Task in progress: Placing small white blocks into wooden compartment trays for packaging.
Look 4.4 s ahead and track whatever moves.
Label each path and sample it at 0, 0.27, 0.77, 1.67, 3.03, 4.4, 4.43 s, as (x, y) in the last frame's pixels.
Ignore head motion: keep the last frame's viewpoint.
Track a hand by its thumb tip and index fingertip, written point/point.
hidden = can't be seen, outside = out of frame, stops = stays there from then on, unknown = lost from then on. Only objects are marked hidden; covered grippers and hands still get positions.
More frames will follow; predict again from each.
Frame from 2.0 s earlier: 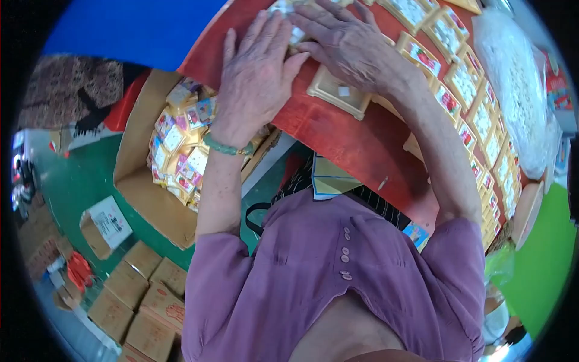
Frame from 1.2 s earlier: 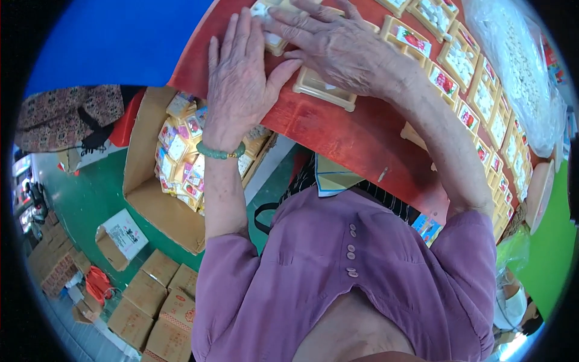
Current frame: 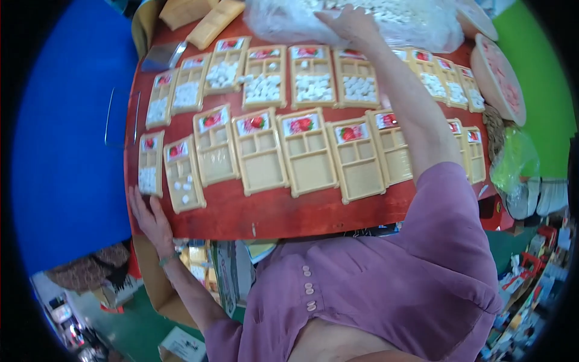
handful of small white blocks: hidden hidden (360, 19) (235, 79) (192, 177) (196, 183) (197, 182)
left hand: (150, 197)/(135, 186) (154, 186)/(136, 176) unknown
right hand: (326, 15)/(348, 17) (340, 15)/(349, 6) (335, 1)/outside (186, 50)/(192, 62) (138, 152)/(150, 152) (174, 183)/(180, 171) (176, 182)/(182, 170)

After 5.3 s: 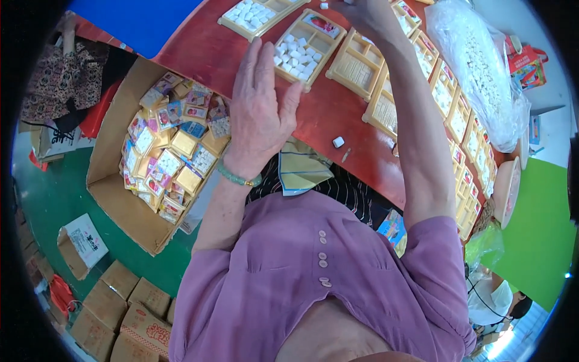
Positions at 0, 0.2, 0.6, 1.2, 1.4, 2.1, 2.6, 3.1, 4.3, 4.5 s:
small white block: hidden (269, 82) (267, 74) (278, 60) (287, 64) hidden hidden hidden hidden hidden
left hand: (301, 87)/(267, 48) (281, 86)/(257, 57) (271, 80)/(265, 70) (279, 69)/(277, 48) (283, 70)/(286, 51) (294, 85)/(291, 50) (312, 86)/(296, 33) (316, 88)/(299, 36) (320, 92)/(296, 27) (318, 96)/(302, 40)
right hand: (332, 4)/(332, 3) (326, 4)/(326, 3) (325, 10)/(327, 10) (325, 88)/(327, 80) (330, 135)/(329, 125) (329, 147)/(331, 138) (329, 146)/(331, 138) (328, 147)/(329, 138) (329, 139)/(331, 133) (328, 138)/(330, 132)

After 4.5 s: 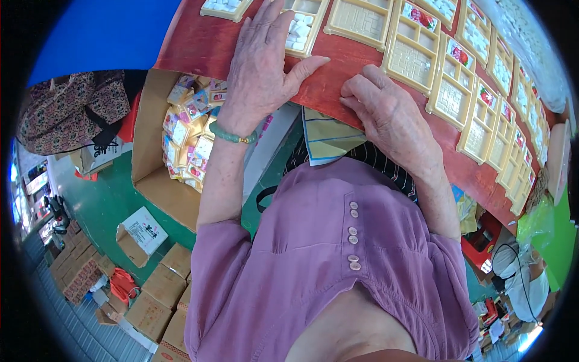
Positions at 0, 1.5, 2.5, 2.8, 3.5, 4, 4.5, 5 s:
left hand: (323, 57)/(288, 4) (313, 58)/(258, 5) (296, 67)/(256, 24) (296, 64)/(255, 23) (284, 54)/(257, 33) (286, 54)/(260, 33) (287, 58)/(252, 24) (303, 67)/(278, 7)
right hand: (347, 102)/(347, 95) (353, 12)/(362, 13) (308, 22)/(317, 21) (287, 21)/(298, 17) (278, 41)/(282, 36) (284, 36)/(286, 32) (285, 21)/(284, 20) (435, 51)/(434, 43)

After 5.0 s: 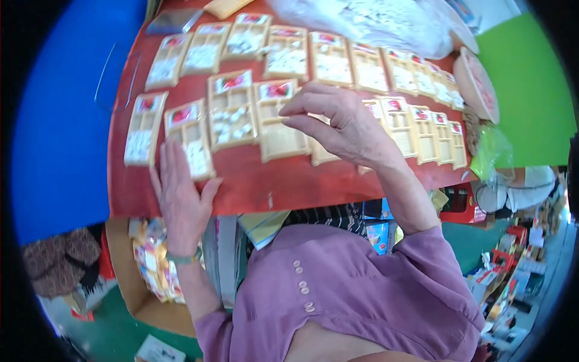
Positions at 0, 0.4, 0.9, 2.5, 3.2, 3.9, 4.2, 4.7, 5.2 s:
handful of small white blocks: hidden hidden hidden (258, 63) (222, 80) (232, 89) (235, 82) (236, 110) (244, 112)
left hand: (215, 179)/(175, 140) (211, 183)/(168, 145) (183, 193)/(142, 165) (230, 160)/(183, 137) (227, 154)/(190, 125) (249, 135)/(219, 111) (251, 129)/(209, 106) (250, 137)/(204, 105) (250, 136)/(215, 110)
right hand: (290, 119)/(288, 111) (372, 18)/(370, 18) (342, 1)/outside (267, 33)/(250, 50) (202, 73)/(211, 86) (212, 89)/(215, 88) (211, 83)/(218, 84) (231, 121)/(237, 106) (229, 110)/(234, 101)

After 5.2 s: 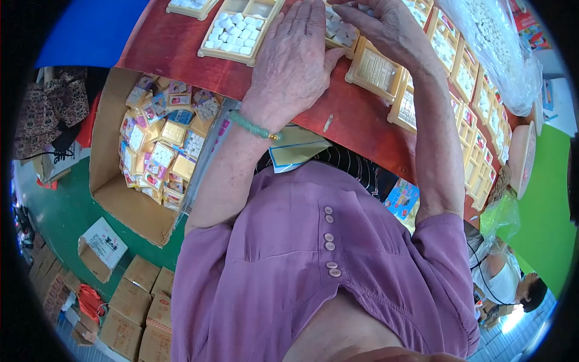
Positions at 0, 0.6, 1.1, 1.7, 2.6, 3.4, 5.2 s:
handful of small white blocks: (342, 24) (337, 27) (334, 34) stops
left hand: (338, 48)/(317, 2) (337, 49)/(313, 1) (337, 50)/(323, 4) (333, 54)/(333, 9) (345, 62)/(348, 10) (331, 54)/(317, 10) (315, 64)/outside
right hand: (336, 10)/(339, 8) (330, 11)/(336, 11) (380, 25)/(380, 29) (353, 49)/(359, 38) (370, 54)/(371, 48) (348, 27)/(353, 23) (321, 34)/(323, 31)

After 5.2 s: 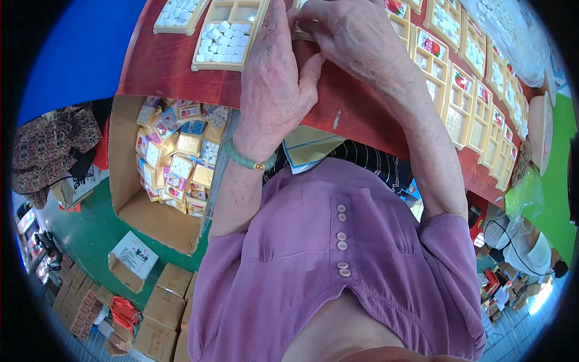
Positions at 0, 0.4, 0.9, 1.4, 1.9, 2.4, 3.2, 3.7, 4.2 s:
left hand: (316, 60)/outside (321, 57)/outside (320, 62)/(302, 14) (328, 65)/(306, 19) (344, 57)/(329, 15) (339, 56)/(321, 15) (328, 54)/(309, 11) (320, 54)/(304, 14) (318, 53)/(304, 13)
right hand: (316, 27)/(318, 24) (315, 28)/(316, 27) (362, 26)/(365, 27) (385, 34)/(387, 31) (387, 51)/(389, 43) (353, 17)/(357, 14) (332, 21)/(335, 17) (332, 30)/(324, 21) (327, 24)/(329, 21)

